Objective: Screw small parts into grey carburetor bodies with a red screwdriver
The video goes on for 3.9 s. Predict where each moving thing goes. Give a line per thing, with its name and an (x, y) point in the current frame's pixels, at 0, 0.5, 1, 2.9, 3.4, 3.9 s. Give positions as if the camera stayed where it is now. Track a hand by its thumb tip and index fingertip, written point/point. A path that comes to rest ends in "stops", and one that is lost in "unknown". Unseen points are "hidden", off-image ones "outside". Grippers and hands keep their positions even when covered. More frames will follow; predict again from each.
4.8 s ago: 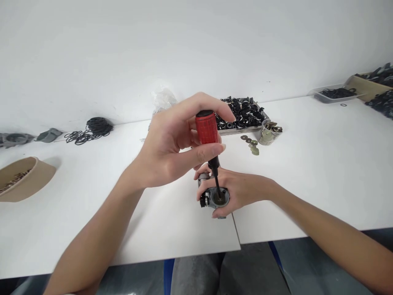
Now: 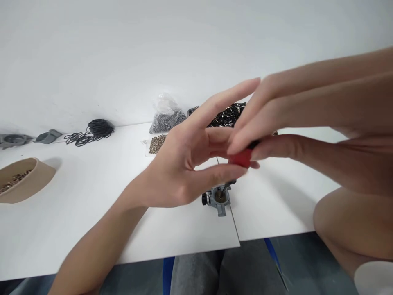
red-handled screwdriver: (238, 162) (235, 161) (231, 161) (233, 162) (247, 163) (226, 161)
left hand: (251, 184)/(290, 112) (256, 172)/(286, 128) (240, 163)/(281, 131) (299, 138)/(283, 127) (322, 147)/(314, 137) (281, 126)/(262, 124)

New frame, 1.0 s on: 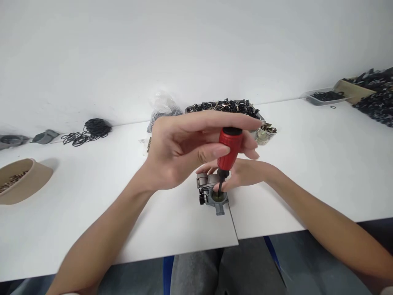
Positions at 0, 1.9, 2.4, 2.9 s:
red-handled screwdriver: (226, 160) (229, 161) (244, 161) (222, 159)
left hand: (236, 162)/(278, 127) (297, 134)/(281, 123) (322, 144)/(314, 133) (279, 122)/(259, 121)

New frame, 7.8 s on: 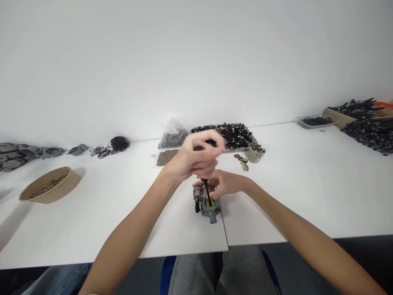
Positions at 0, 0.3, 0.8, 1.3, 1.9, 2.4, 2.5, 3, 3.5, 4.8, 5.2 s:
red-handled screwdriver: (204, 172) (161, 150) (177, 167) (194, 168) (192, 168) (191, 168) (191, 167) (190, 168) (192, 166) (198, 167) (198, 167)
grey carburetor body: (207, 203) (206, 203) (207, 204) (207, 204) (249, 194) (335, 156) (334, 155) (327, 149) stops
left hand: (217, 148)/(216, 148) (146, 126)/(143, 132) (171, 156)/(170, 153) (194, 172)/(192, 168) (192, 171)/(191, 169) (191, 170)/(190, 170) (191, 170)/(190, 170) (192, 170)/(191, 171) (192, 170)/(192, 170) (193, 168)/(196, 156) (198, 172)/(202, 159)
right hand: (208, 201)/(195, 189) (207, 200)/(192, 188) (204, 179)/(199, 175) (216, 162)/(214, 164) (257, 197)/(249, 191) (346, 153)/(341, 153) unknown

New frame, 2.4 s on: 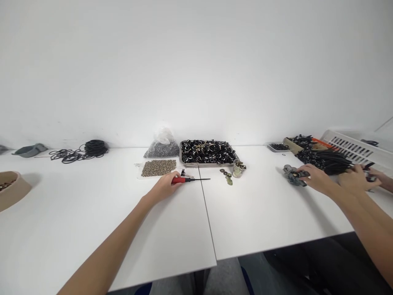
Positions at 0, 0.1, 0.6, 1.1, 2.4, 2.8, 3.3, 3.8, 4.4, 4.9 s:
small black lever with metal shaft: (185, 174) (185, 174) (185, 174) (185, 174) (185, 174) (190, 171) (193, 178) (190, 180) (186, 179) (187, 179)
left hand: (181, 182)/(179, 182) (181, 182)/(179, 182) (182, 182)/(181, 183) (182, 183)/(181, 183) (183, 180)/(186, 168) (188, 185)/(193, 172) (188, 181)/(190, 174) (192, 184)/(193, 178) (188, 182)/(186, 179) (191, 181)/(187, 177)

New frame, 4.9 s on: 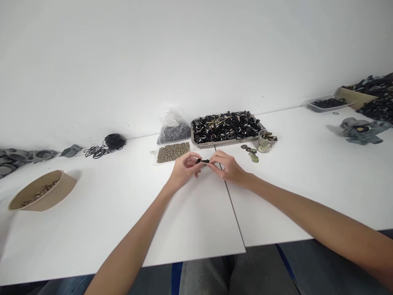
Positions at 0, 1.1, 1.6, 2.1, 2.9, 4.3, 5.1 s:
right hand: (209, 164)/(211, 168) (207, 168)/(210, 173) stops

